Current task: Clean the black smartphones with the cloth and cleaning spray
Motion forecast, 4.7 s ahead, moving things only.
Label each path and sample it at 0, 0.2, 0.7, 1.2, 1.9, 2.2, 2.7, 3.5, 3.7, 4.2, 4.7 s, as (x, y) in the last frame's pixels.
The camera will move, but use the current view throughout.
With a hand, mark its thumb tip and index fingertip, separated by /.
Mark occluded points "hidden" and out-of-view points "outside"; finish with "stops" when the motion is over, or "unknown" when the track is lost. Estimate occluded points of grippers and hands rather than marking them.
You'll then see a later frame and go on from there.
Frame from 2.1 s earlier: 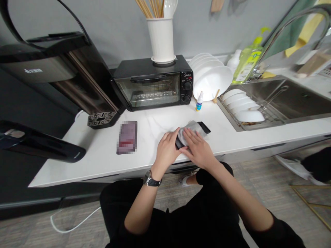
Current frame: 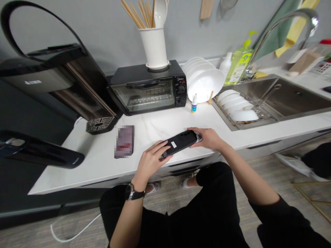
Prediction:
light grey cleaning cloth: (199, 137) (198, 137) (204, 131) (225, 125) (178, 160) (186, 142) (184, 132) (196, 131) (193, 134) (200, 134) (197, 136)
black smartphone: (179, 143) (179, 142) (175, 141) (172, 141) (186, 132) (185, 129) hidden hidden hidden (171, 138) hidden
black smartphone: hidden hidden (182, 139) (199, 126) (176, 141) (177, 140) (177, 141) (179, 140) (179, 140) (181, 137) (176, 135)
left hand: (170, 155)/(171, 147) (169, 152)/(171, 145) (165, 140)/(167, 148) (161, 139)/(163, 143) (166, 152)/(173, 136) (165, 151)/(174, 138) (181, 156)/(174, 139) (178, 155)/(175, 133) (181, 157)/(174, 132) (173, 145)/(171, 149) (168, 142)/(165, 135)
right hand: (190, 146)/(187, 129) (190, 142)/(187, 129) (193, 133)/(197, 136) (211, 121)/(215, 131) (186, 151)/(176, 146) (183, 140)/(178, 135) (184, 133)/(184, 124) (189, 127)/(187, 124) (188, 129)/(187, 130) (194, 126)/(191, 124) (191, 128)/(189, 125)

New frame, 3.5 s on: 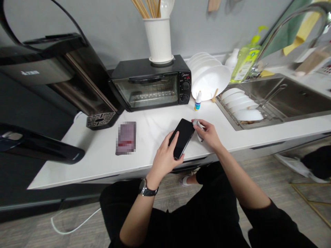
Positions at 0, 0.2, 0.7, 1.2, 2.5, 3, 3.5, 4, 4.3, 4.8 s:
light grey cleaning cloth: (199, 130) (197, 133) (204, 133) (201, 135) (200, 135) (194, 127) (199, 129) (202, 126) (197, 130) (185, 128)
left hand: (181, 154)/(179, 131) (184, 156)/(177, 129) (176, 143)/(173, 147) (171, 140)/(168, 133) (170, 143)/(167, 134) (173, 146)/(173, 138) (173, 145)/(174, 138) (171, 143)/(171, 134) (176, 144)/(176, 135) (180, 152)/(178, 132)
right hand: (193, 125)/(190, 122) (191, 127)/(190, 128) (199, 124)/(194, 122) (195, 126)/(192, 123) (194, 129)/(191, 125) (198, 124)/(191, 127) (193, 129)/(196, 137) (203, 126)/(202, 117) (195, 130)/(191, 128) (185, 139)/(180, 130)

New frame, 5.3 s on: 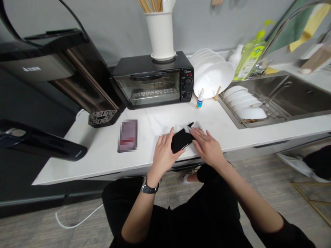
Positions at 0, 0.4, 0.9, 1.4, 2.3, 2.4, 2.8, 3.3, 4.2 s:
light grey cleaning cloth: (189, 128) (177, 141) (179, 134) (193, 125) (179, 138) (185, 132) (183, 137) (196, 123) (196, 128)
black smartphone: (183, 138) (187, 135) (188, 133) (183, 137) (188, 134) (188, 136) (190, 133) (188, 138) (176, 117)
left hand: (183, 150)/(174, 126) (175, 147)/(173, 127) (177, 147)/(174, 126) (183, 148)/(176, 126) (176, 147)/(172, 125) (181, 148)/(172, 125) (179, 147)/(174, 126) (187, 154)/(186, 138) (189, 125)/(177, 117)
right hand: (193, 141)/(188, 132) (170, 159)/(164, 151) (174, 150)/(170, 141) (186, 137)/(185, 128) (174, 154)/(167, 146) (186, 146)/(179, 138) (179, 156)/(174, 144) (202, 129)/(196, 124) (202, 130)/(201, 127)

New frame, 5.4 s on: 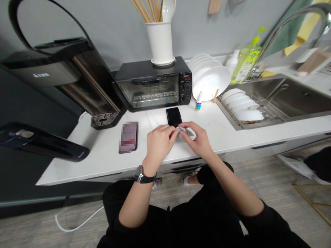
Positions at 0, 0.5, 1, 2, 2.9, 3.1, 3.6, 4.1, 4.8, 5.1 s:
light grey cleaning cloth: (182, 130) (180, 127) (180, 132) (178, 127) (177, 142) (177, 143) (178, 144) (180, 144) (181, 137) (181, 137)
left hand: (179, 130)/(175, 135) (174, 127)/(173, 129) (174, 132)/(179, 124) (175, 135)/(174, 136) (174, 141)/(171, 142) (173, 145)/(174, 139) (173, 143)/(176, 142) (179, 143)/(182, 142) (175, 139)/(175, 138) (174, 141)/(174, 140)
right hand: (181, 132)/(178, 127) (187, 122)/(181, 120) (182, 128)/(178, 127) (186, 133)/(180, 132) (184, 137)/(184, 135) (183, 139)/(184, 138) (183, 143)/(185, 144) (183, 144)/(182, 144) (188, 134)/(194, 140) (188, 135)/(192, 140)

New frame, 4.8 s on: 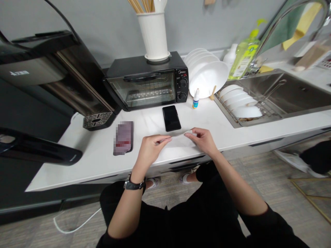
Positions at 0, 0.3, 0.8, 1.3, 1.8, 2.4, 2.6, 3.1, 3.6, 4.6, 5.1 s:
light grey cleaning cloth: (178, 137) (178, 136) (177, 138) (176, 137) (175, 139) (175, 137) (175, 137) (177, 138) (179, 138) (178, 144) (177, 141)
left hand: (171, 140)/(172, 138) (171, 141)/(171, 140) (170, 143)/(165, 148) (169, 143)/(163, 148) (169, 144)/(165, 144) (165, 139)/(164, 139) (165, 140)/(164, 138) (164, 139)/(164, 137) (165, 141)/(164, 139) (180, 160)/(180, 141) (175, 124)/(173, 114)
right hand: (185, 134)/(191, 139) (185, 135)/(189, 139) (185, 134)/(187, 135) (185, 133)/(186, 134) (185, 133)/(191, 137) (185, 134)/(188, 136) (185, 133)/(191, 137) (188, 130)/(193, 136) (191, 128)/(193, 135) (179, 152)/(175, 141) (189, 113)/(206, 99)

